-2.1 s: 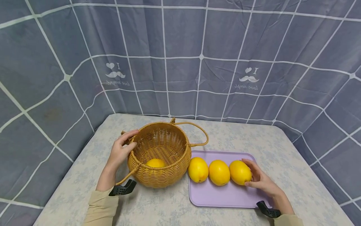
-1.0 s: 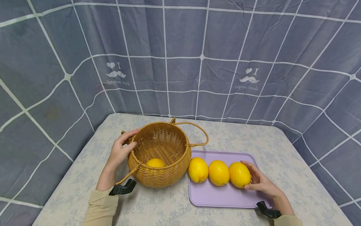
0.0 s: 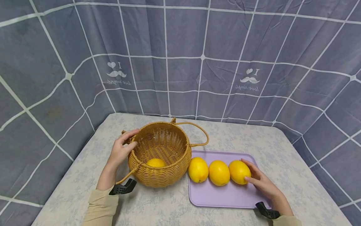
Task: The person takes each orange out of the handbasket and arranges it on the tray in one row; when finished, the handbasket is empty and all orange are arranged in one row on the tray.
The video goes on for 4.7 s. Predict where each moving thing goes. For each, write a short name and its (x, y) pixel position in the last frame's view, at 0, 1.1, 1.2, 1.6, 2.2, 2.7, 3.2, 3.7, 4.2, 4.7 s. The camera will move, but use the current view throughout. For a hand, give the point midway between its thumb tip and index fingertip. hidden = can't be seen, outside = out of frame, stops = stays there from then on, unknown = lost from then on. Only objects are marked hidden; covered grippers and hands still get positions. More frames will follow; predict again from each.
right hand: (241, 169) (241, 171) (241, 171) (241, 172) (239, 171) (239, 171) (248, 155) (232, 128) (194, 116) (159, 118)

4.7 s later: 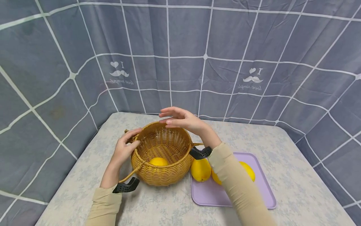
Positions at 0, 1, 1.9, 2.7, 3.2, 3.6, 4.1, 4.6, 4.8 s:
right hand: (162, 118) (151, 148) (152, 161) (151, 160) (150, 157) (150, 161) (150, 157) stops

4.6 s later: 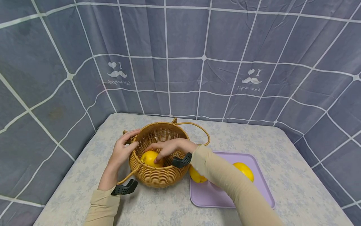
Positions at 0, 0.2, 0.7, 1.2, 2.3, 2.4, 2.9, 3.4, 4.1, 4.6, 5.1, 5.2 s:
yellow orange: (152, 160) (152, 160) (154, 159) (153, 156) (186, 132) (194, 132) (232, 138) (263, 152) (269, 171) (267, 178) (264, 180) (264, 180)
right hand: (148, 157) (149, 157) (150, 158) (151, 154) (189, 128) (197, 128) (236, 135) (267, 150) (272, 167) (270, 173) (265, 174) (264, 173)

